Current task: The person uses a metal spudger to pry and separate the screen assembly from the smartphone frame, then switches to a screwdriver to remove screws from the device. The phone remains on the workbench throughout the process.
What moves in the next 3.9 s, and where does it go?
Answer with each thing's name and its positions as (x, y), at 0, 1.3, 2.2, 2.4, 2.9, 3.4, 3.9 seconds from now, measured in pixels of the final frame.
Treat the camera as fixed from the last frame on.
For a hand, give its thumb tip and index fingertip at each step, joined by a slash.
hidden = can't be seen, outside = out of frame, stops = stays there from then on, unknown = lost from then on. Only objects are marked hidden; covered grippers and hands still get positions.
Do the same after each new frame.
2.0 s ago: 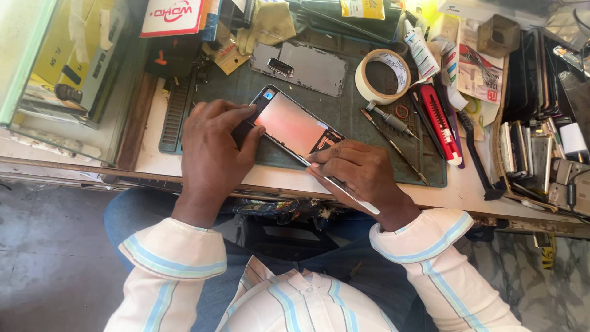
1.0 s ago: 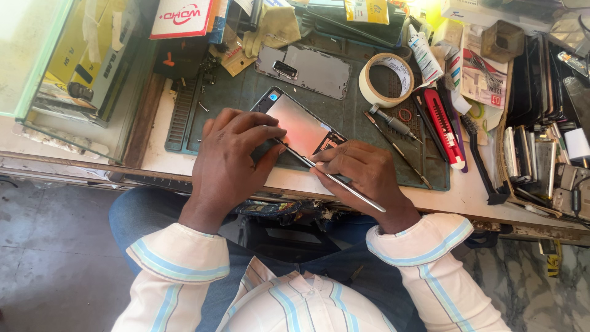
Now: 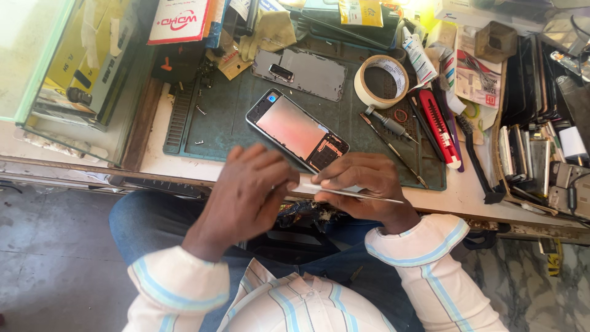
metal tweezers: (350, 193) (345, 183) (321, 175) (322, 174) (319, 173) stops
left hand: (288, 180)/(290, 185) (266, 143)/(250, 108) stops
right hand: (317, 200)/(333, 190) (315, 174)/(327, 172) (292, 158)/(306, 162) (292, 159)/(305, 162) (290, 157)/(300, 159) (289, 159)/(295, 160) (291, 154)/(300, 155)

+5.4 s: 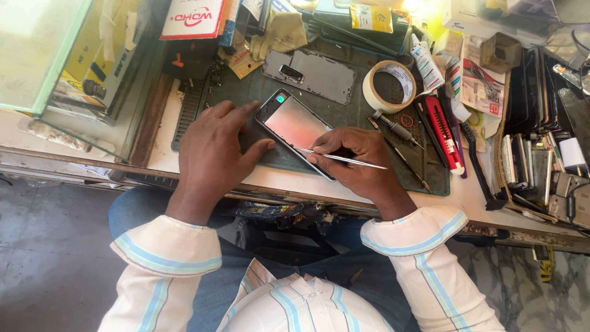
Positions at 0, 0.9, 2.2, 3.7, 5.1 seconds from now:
metal tweezers: (343, 159) (331, 173) (331, 178) (325, 178) (346, 168)
left hand: (270, 144)/(255, 103) (272, 147)/(256, 111) (272, 146)/(256, 108) (285, 145)/(284, 144) (285, 139)/(284, 135)
right hand: (311, 161)/(321, 153) (301, 160)/(313, 161) (304, 162)/(316, 161) (301, 162)/(309, 162) (313, 156)/(324, 153)

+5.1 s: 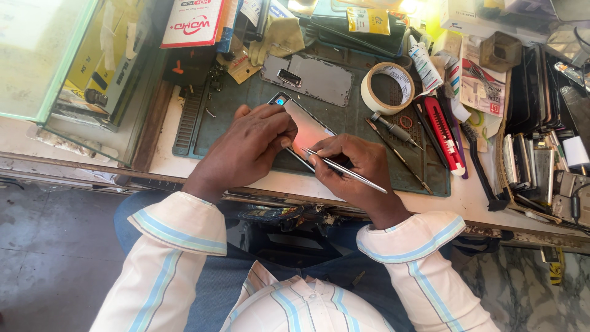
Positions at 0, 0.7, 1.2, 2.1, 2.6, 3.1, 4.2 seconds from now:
metal tweezers: (345, 170) (324, 155) (322, 146) (339, 148) (360, 151) (357, 167) (357, 184)
left hand: (284, 142)/(283, 138) (286, 133)/(282, 133) (286, 135)/(285, 134) (286, 134)/(284, 132) (260, 126)/(257, 131) (281, 161)/(264, 149) (283, 159)/(258, 106)
right hand: (312, 159)/(322, 155) (296, 164)/(305, 145) (302, 145)/(313, 143) (311, 144)/(328, 143) (346, 135)/(328, 118) (331, 166)/(332, 153) (332, 183)/(336, 178)

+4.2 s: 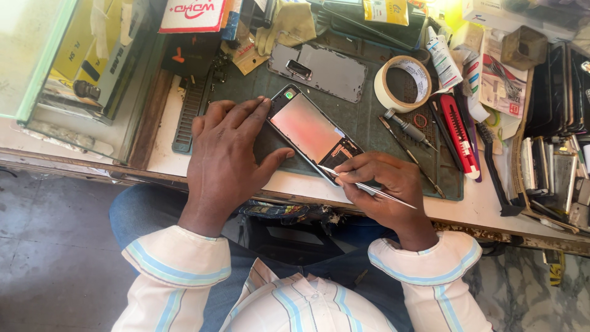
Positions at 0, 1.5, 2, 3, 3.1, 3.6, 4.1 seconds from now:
metal tweezers: (367, 186) (365, 187) (362, 200) (361, 195) (360, 194) (358, 188) (363, 187)
right hand: (340, 183)/(346, 179) (339, 184)/(343, 181) (333, 183)/(340, 187) (334, 185)/(340, 182) (333, 185)/(339, 182) (330, 181)/(334, 178) (334, 182)/(339, 179)

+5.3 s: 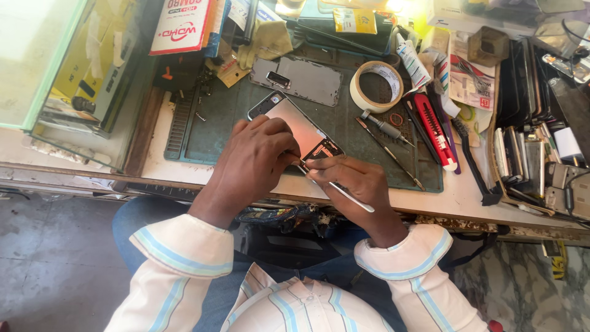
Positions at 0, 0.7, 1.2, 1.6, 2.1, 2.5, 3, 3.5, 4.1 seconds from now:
metal tweezers: (336, 186) (343, 175) (336, 180) (337, 185) (327, 192) (325, 189) (336, 185) (324, 190) (333, 181)
left hand: (292, 159)/(290, 158) (299, 197)/(289, 194) (261, 136)/(241, 99) (267, 145)/(250, 108) stops
right hand: (313, 179)/(315, 174) (314, 175)/(324, 166) (315, 176)/(316, 170) (311, 175)/(316, 172) (304, 178)/(308, 179) (305, 175)/(303, 172) (308, 176)/(315, 173) (302, 174)/(305, 173) (307, 170)/(314, 167)

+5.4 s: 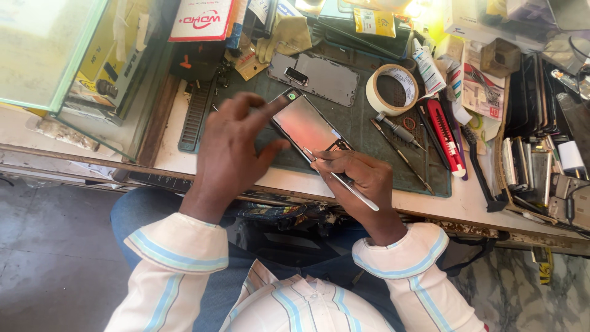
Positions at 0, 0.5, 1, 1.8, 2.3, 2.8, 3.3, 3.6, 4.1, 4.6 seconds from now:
metal tweezers: (343, 181) (353, 171) (346, 172) (348, 173) (351, 185) (357, 168) (357, 160) (341, 154) (348, 172) (336, 182)
opened smartphone with pinkish panel: (309, 135) (309, 135) (309, 135) (309, 134) (309, 134) (309, 134) (309, 134) (309, 135) (315, 147) (315, 143)
left hand: (285, 145)/(284, 101) (298, 152)/(299, 150) (295, 216)/(275, 206) (277, 142)/(264, 99) (294, 183)/(285, 184) (300, 171)/(295, 143) (289, 139)/(278, 133) (269, 123)/(269, 104) (278, 142)/(275, 117) (276, 141)/(271, 122)
right hand: (317, 167)/(319, 163) (325, 166)/(333, 159) (318, 166)/(324, 160) (317, 163)/(324, 161) (328, 192)/(330, 181) (332, 171)/(332, 155) (332, 159)/(336, 147) (317, 155)/(321, 146) (319, 169)/(327, 161) (309, 172)/(317, 169)

